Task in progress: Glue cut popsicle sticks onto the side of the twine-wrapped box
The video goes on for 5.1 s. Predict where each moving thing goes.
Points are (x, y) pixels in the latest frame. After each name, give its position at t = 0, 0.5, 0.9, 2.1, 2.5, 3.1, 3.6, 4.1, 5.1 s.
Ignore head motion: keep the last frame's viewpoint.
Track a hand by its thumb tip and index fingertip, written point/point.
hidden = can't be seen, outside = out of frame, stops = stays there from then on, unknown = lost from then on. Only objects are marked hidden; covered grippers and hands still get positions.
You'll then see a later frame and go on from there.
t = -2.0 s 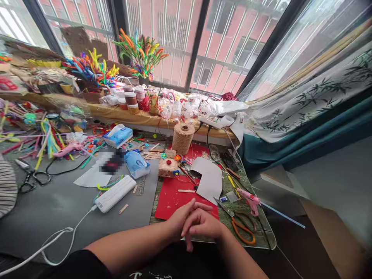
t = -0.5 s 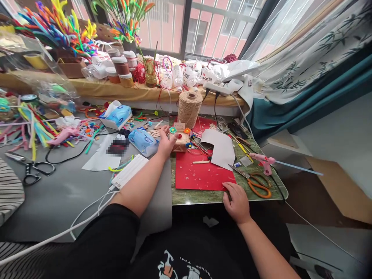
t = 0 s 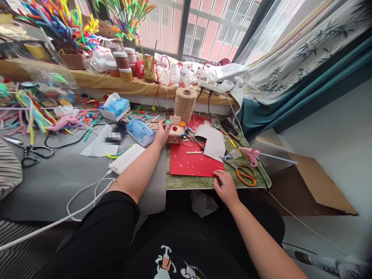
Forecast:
twine-wrapped box with flowers: (174, 134) (176, 133) (177, 135) (177, 133) (177, 134) (178, 133) (177, 130) (185, 135) (186, 133)
left hand: (170, 123)/(166, 120) (171, 123)/(167, 121) (176, 133)/(169, 122) (167, 123)/(170, 123) (169, 125)/(170, 123) (179, 139)/(169, 123) (179, 135)/(165, 119) (177, 133)/(174, 124) (179, 134)/(176, 126)
right hand: (216, 179)/(213, 173) (217, 179)/(214, 173) (204, 213)/(194, 209) unknown

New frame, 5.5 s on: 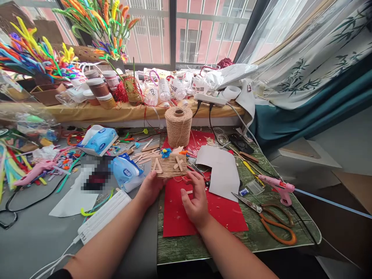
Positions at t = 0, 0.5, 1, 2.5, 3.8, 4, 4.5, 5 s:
twine-wrapped box with flowers: (170, 165) (181, 166) (175, 176) (167, 169) (178, 184) (168, 171) (166, 162) (166, 167)
short cut popsicle stick: (188, 192) (188, 192) (188, 192) (188, 192) (188, 192) (188, 192) (195, 192) (202, 182)
left hand: (157, 170)/(167, 161) (165, 171)/(172, 166) unknown

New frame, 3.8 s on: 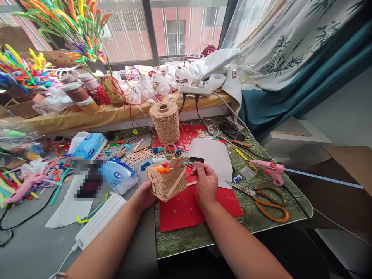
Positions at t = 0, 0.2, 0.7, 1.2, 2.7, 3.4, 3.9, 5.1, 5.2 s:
twine-wrapped box with flowers: (168, 180) (157, 168) (154, 160) (155, 165) (167, 169) (168, 169) (176, 181) stops
short cut popsicle stick: (192, 184) (192, 184) (188, 185) (193, 174) (172, 175) (178, 174) (193, 191) (195, 194) (195, 194)
left hand: (150, 179)/(165, 169) (137, 170)/(161, 163) (137, 168)/(156, 157) (143, 167)/(154, 157) (158, 178)/(161, 164) (161, 183)/(161, 163) (162, 191)/(170, 168) (140, 163)/(138, 164) (140, 163)/(139, 164)
right hand: (199, 163)/(195, 166) (206, 160)/(200, 169) (194, 183)/(190, 182) (198, 178)/(196, 180) (179, 170)/(182, 164) (187, 170)/(193, 168) (189, 195)/(193, 172) (189, 195)/(191, 175) (189, 195)/(191, 175)

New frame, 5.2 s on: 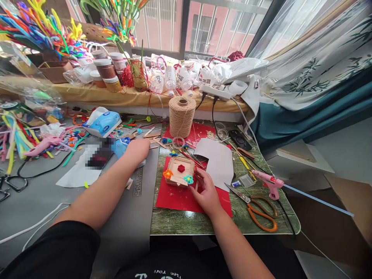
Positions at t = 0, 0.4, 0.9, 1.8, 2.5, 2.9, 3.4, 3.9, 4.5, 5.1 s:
wooden popsicle stick: hidden (148, 132) (175, 181) (177, 170) (180, 170) (180, 172) (180, 173) (178, 170) (177, 172) (175, 175)
left hand: (149, 148)/(147, 149) (146, 141)/(149, 137) (164, 184)/(168, 181) (173, 168)/(170, 157) (171, 174)/(171, 155) (172, 176)/(171, 156) (171, 179)/(172, 156) (170, 173)/(168, 155) (170, 177)/(166, 157) (170, 176)/(167, 157)
right hand: (190, 186)/(196, 169) (188, 189)/(197, 168) (180, 183)/(196, 156) (181, 170)/(191, 155) (188, 165)/(190, 157) (189, 166)/(190, 157) (190, 167)/(190, 158) (187, 165)/(188, 156) (186, 165)/(184, 161) (183, 168)/(186, 160)

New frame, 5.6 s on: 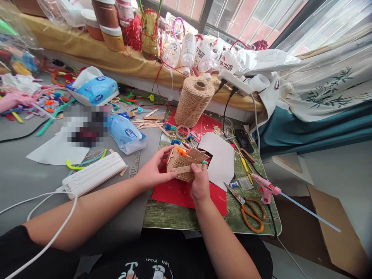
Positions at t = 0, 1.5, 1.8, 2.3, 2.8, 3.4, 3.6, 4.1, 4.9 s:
left hand: (177, 175)/(176, 147) (177, 171)/(175, 148) (177, 171)/(177, 147) (178, 176)/(180, 147) (178, 172)/(179, 147) (178, 172)/(179, 147) (180, 173)/(179, 148) (175, 164)/(174, 146) (177, 166)/(176, 147)

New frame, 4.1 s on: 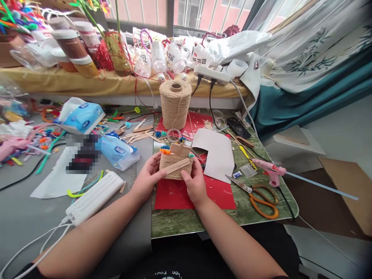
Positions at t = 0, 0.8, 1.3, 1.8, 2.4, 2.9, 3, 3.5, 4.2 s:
twine-wrapped box with flowers: (176, 163) (175, 164) (181, 168) (178, 164) (170, 158) (170, 158) (171, 162) (181, 181) (177, 178)
wooden popsicle stick: (176, 167) (175, 168) (182, 172) (184, 169) (187, 181) (184, 186) (186, 190) (174, 184) (169, 178)
left hand: (166, 170)/(164, 153) (167, 172)/(165, 153) (176, 180)/(169, 153) (176, 178)/(163, 151) (167, 169)/(154, 149) (159, 165)/(158, 150) (160, 166)/(161, 153) (170, 182)/(175, 167) (165, 175)/(168, 174)
right hand: (183, 170)/(190, 155) (188, 167)/(191, 154) (194, 165)/(194, 155) (196, 163)/(197, 161) (189, 166)/(193, 158) (191, 183)/(191, 186) (197, 188)/(195, 189) (186, 180)/(181, 180) (181, 175)/(177, 177)

